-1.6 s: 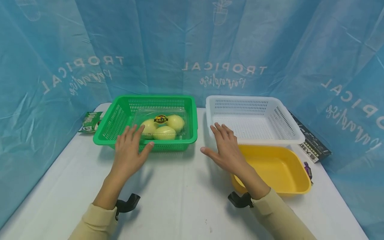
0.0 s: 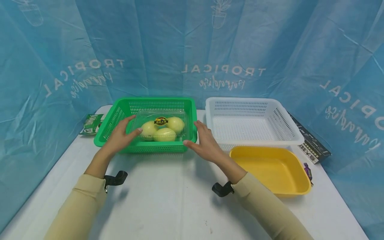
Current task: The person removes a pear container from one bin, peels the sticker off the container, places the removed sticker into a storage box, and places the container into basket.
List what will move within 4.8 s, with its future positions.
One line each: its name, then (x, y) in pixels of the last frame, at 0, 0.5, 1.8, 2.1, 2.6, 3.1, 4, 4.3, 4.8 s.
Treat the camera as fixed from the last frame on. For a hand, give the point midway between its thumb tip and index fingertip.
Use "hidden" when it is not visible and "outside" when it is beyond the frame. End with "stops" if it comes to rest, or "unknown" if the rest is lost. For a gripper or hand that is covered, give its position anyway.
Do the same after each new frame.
left hand: (135, 121) (134, 120) (137, 123) (137, 123) (137, 122) (136, 119) (138, 113) stops

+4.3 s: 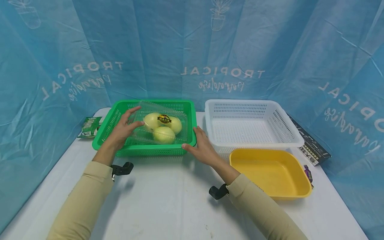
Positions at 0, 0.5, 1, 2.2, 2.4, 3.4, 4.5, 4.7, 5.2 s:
clear plastic container of pears: (160, 124) (160, 123) (155, 122) (136, 122) (138, 130) (141, 176) (161, 186) (165, 185) (171, 185)
round black and gold sticker: (164, 119) (165, 119) (159, 116) (139, 112) (139, 119) (144, 165) (163, 175) (167, 174) (171, 175)
left hand: (138, 114) (138, 114) (130, 111) (97, 115) (95, 123) (97, 172) (126, 179) (130, 179) (137, 179)

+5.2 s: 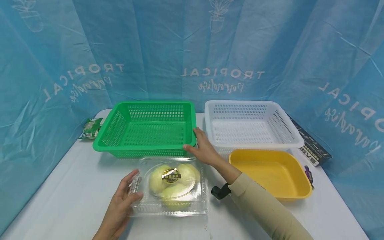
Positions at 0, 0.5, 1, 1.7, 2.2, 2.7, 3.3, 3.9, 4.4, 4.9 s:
clear plastic container of pears: (170, 186) (176, 186) (179, 186) stops
round black and gold sticker: (171, 176) (176, 176) (179, 176) stops
left hand: (137, 180) (145, 179) (149, 179) stops
right hand: (185, 136) (186, 137) (186, 137) (186, 140) (184, 145) (175, 162) (170, 172) (169, 176) stops

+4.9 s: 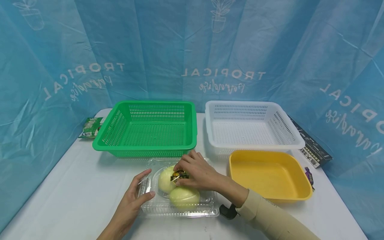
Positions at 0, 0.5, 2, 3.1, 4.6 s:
round black and gold sticker: (180, 176) (180, 175) (181, 174) (223, 161) (256, 167)
right hand: (172, 177) (174, 176) (178, 175) (220, 164) (252, 168)

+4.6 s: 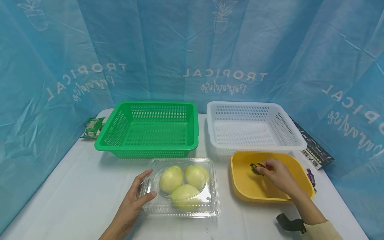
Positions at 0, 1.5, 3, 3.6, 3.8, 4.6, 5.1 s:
round black and gold sticker: (258, 168) (255, 179) stops
right hand: (254, 169) (250, 179) (259, 162) (274, 151) (276, 147) (280, 135) (285, 134)

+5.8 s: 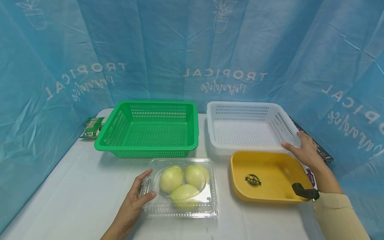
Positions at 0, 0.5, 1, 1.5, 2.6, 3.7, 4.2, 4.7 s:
clear plastic container of pears: (181, 187) (181, 187) (182, 187) (179, 183) (205, 136) (228, 117) (237, 120) (244, 124)
left hand: (150, 179) (151, 179) (152, 177) (146, 172) (172, 126) (202, 106) (215, 106) (225, 109)

